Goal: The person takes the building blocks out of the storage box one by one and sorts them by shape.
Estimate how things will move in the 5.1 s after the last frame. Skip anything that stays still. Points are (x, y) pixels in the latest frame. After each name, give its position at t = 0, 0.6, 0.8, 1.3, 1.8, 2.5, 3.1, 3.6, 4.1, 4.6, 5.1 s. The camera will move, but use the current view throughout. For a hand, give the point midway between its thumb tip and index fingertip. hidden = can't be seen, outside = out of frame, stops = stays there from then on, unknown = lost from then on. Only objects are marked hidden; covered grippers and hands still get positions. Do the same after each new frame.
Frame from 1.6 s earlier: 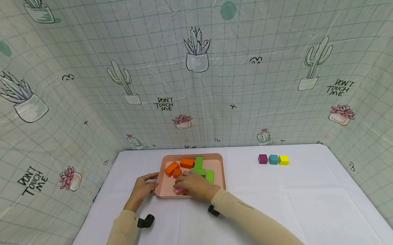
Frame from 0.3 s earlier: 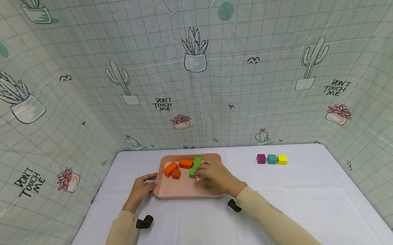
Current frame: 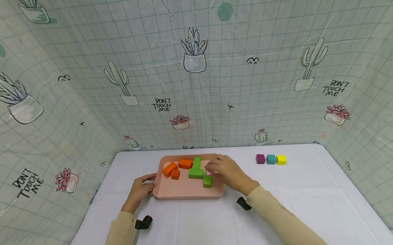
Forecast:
pink cube: (210, 171) (235, 164) (244, 162) (266, 161) (283, 158) (291, 157) stops
right hand: (210, 171) (235, 164) (244, 163) (265, 161) (282, 159) (290, 157) (287, 159) (288, 158) (287, 157) (271, 152) (248, 152)

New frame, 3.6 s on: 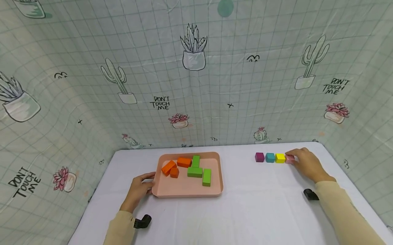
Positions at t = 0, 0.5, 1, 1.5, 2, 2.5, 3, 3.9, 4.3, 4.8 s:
right hand: (288, 157) (286, 156) (270, 151) (247, 151) (227, 156) (208, 159) (194, 164) (180, 168) (176, 169) (177, 172)

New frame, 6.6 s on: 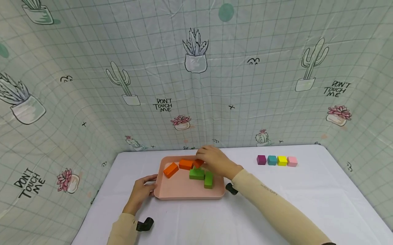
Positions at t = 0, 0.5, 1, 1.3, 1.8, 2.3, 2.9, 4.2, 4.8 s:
orange cube: (198, 163) (214, 161) (231, 158) (246, 158) (269, 160) (288, 159) (303, 159) stops
right hand: (199, 163) (216, 161) (233, 158) (246, 158) (270, 159) (289, 160) (302, 159) (301, 160) (287, 153)

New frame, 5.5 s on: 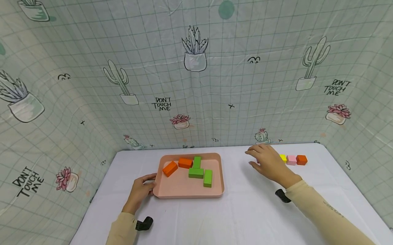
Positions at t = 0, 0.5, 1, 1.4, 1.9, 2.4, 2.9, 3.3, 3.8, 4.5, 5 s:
green rectangular block: (208, 178) (208, 178) (208, 178) (208, 178) (207, 179) (207, 179) (209, 178) (217, 172) (232, 168) (258, 169) (263, 173)
right hand: (248, 157) (234, 164) (219, 171) (211, 174) (208, 177) (208, 178) (209, 176) (217, 171) (231, 167) (258, 168) (263, 171)

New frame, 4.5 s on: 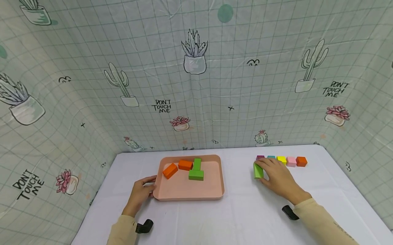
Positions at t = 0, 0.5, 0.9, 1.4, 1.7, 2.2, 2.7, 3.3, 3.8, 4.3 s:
right hand: (258, 169) (263, 173) (263, 174) (263, 174) (262, 174) (244, 169) (223, 169) (211, 167) (204, 168) (198, 170)

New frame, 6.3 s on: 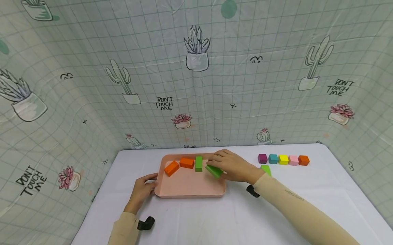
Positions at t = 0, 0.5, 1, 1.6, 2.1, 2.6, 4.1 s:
green rectangular block: (214, 171) (230, 170) (245, 168) (270, 166) (281, 168) (279, 173) (277, 174)
right hand: (215, 169) (231, 167) (247, 166) (271, 165) (281, 167) (278, 172) (266, 164)

